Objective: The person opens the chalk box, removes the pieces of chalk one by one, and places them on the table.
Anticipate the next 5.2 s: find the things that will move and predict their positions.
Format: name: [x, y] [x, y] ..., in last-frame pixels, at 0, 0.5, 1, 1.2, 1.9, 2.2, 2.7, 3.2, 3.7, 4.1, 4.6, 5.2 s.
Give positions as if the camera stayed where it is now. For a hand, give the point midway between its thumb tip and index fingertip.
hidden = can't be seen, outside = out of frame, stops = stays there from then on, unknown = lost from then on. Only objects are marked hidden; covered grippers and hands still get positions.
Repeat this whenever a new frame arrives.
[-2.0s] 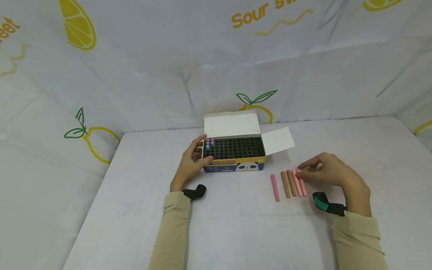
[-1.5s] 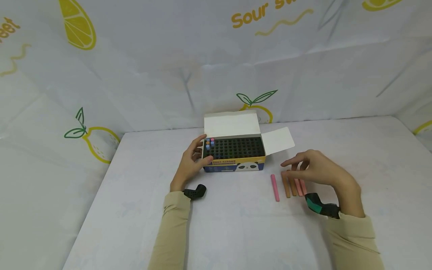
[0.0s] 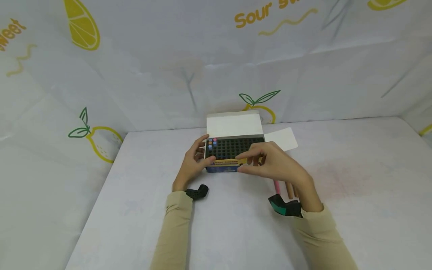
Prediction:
blue chalk stick: [215, 143] [215, 143] [215, 143] [215, 143] [214, 139] [214, 138] [214, 136] [214, 134] [215, 133] [217, 136] [219, 141] [220, 148]
right hand: [243, 167] [227, 147] [219, 144] [220, 145] [218, 140] [217, 139] [217, 136] [217, 135] [218, 134] [220, 137] [223, 142] [224, 148]

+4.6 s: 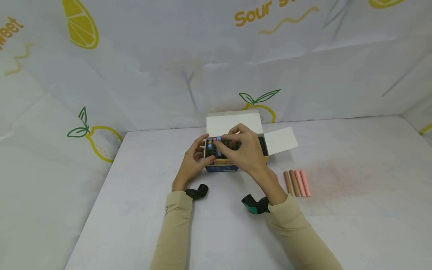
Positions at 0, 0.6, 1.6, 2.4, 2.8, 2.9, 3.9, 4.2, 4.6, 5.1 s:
blue chalk stick: [219, 140] [219, 147] [226, 162] [240, 174] [253, 176] [254, 177] [305, 178] [313, 180] [317, 186] [315, 182]
right hand: [223, 142] [224, 148] [228, 161] [242, 176] [255, 177] [256, 178] [310, 176] [319, 178] [321, 181] [317, 174]

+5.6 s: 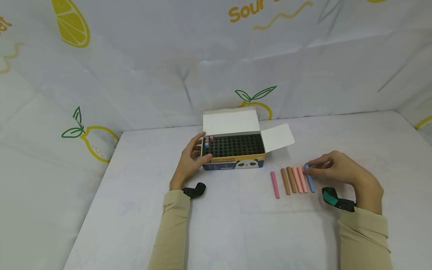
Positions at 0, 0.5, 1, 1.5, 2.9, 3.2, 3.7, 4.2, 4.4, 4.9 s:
right hand: [311, 170] [310, 171] [310, 169] [300, 171] [258, 179] [249, 179] [231, 149] [221, 131] [218, 134] [216, 138]

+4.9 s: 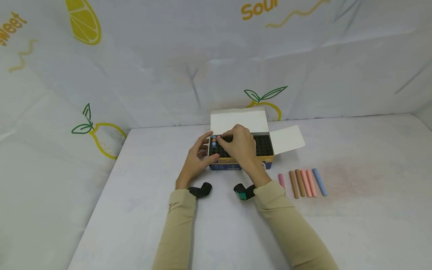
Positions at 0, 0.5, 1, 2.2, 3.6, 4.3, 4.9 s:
pink chalk stick: [219, 137] [218, 133] [217, 132] [221, 134] [222, 150] [244, 149] [277, 153]
right hand: [224, 138] [223, 132] [221, 134] [224, 136] [226, 152] [249, 150] [282, 152]

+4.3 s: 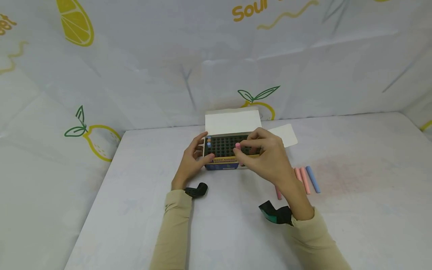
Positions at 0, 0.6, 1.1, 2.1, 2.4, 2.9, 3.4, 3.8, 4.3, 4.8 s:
pink chalk stick: [238, 149] [271, 152] [306, 153] [326, 178] stops
right hand: [243, 150] [275, 151] [312, 151] [330, 173] [326, 170] [324, 168] [323, 167] [322, 167] [316, 162] [297, 163]

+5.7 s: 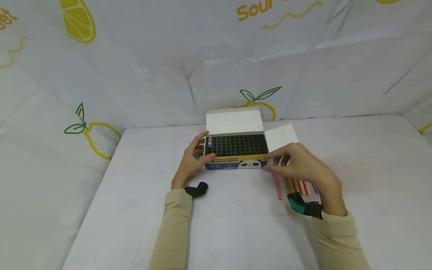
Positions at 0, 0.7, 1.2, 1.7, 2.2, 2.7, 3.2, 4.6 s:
blue chalk stick: [210, 144] [210, 144] [210, 144] [210, 142] [210, 142] [209, 137] [209, 134] [221, 149]
right hand: [270, 168] [235, 154] [216, 144] [214, 144] [214, 146] [213, 139] [213, 135] [224, 151]

